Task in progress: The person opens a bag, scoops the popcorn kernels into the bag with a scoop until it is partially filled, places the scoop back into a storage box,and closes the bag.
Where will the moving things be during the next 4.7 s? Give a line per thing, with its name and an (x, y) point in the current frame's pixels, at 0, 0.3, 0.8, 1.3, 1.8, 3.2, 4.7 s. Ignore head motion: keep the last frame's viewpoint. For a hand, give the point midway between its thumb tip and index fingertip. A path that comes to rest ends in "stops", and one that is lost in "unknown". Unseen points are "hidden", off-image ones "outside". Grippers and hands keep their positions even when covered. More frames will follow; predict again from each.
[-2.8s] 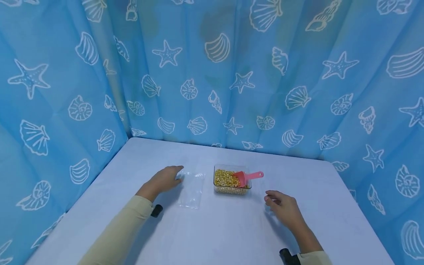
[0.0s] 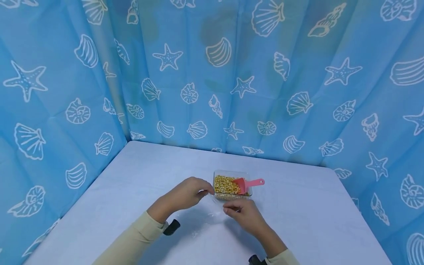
clear plastic zip bag: (207, 211) (207, 210) (210, 204) (207, 192) (214, 193) stops
left hand: (214, 191) (212, 186) (211, 192) (217, 198) (218, 200) (218, 200) (213, 205)
right hand: (225, 205) (224, 207) (223, 199) (219, 198) (218, 199) (216, 201) (218, 204)

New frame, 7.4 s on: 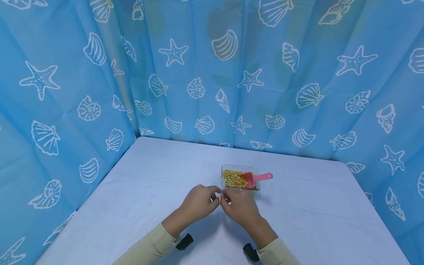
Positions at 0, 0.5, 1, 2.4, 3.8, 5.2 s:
clear plastic zip bag: (221, 189) (221, 190) (220, 192) (220, 195) (216, 197) (208, 185)
left hand: (223, 193) (224, 190) (223, 191) (216, 185) (226, 192) (218, 180)
right hand: (224, 194) (224, 195) (225, 192) (229, 190) (227, 188) (252, 189)

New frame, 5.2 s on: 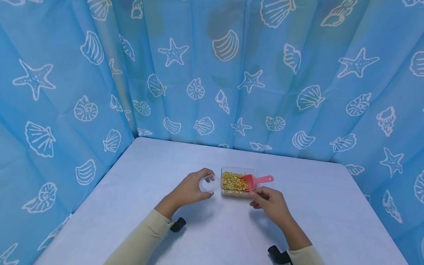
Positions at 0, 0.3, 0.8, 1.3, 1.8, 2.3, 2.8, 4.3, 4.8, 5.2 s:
pink plastic scoop: (254, 181) (254, 181) (256, 175) (260, 171) (256, 172) (254, 174) (254, 175) (240, 170) (237, 168) (236, 168)
right hand: (252, 191) (262, 181) (266, 165) (275, 159) (273, 160) (270, 162) (270, 167) (258, 159) (254, 155) (252, 155)

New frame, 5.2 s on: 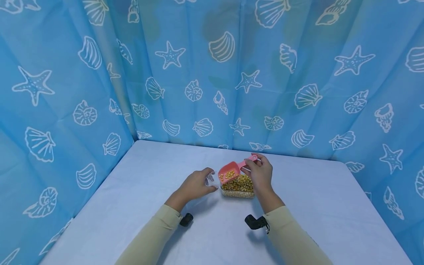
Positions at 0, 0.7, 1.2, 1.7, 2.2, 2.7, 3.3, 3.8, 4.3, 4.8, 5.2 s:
pink plastic scoop: (235, 169) (234, 169) (236, 168) (248, 169) (252, 175) (247, 176) (247, 175) (250, 173) (244, 171) (239, 170) (238, 169)
right hand: (251, 155) (250, 154) (251, 152) (264, 155) (269, 162) (262, 165) (263, 165) (267, 166) (263, 162) (256, 159) (254, 157)

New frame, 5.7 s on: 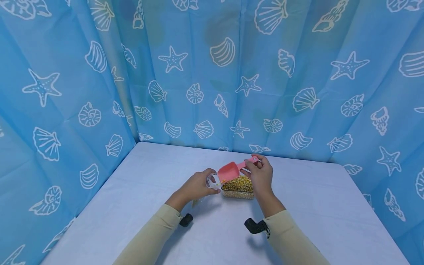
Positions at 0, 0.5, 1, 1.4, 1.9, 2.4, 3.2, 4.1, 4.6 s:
pink plastic scoop: (235, 169) (242, 167) (263, 178) (263, 178) (255, 181) (251, 181) (248, 181) (249, 178) (245, 176)
right hand: (251, 156) (259, 155) (279, 165) (278, 164) (272, 168) (267, 171) (263, 170) (267, 171) (263, 168)

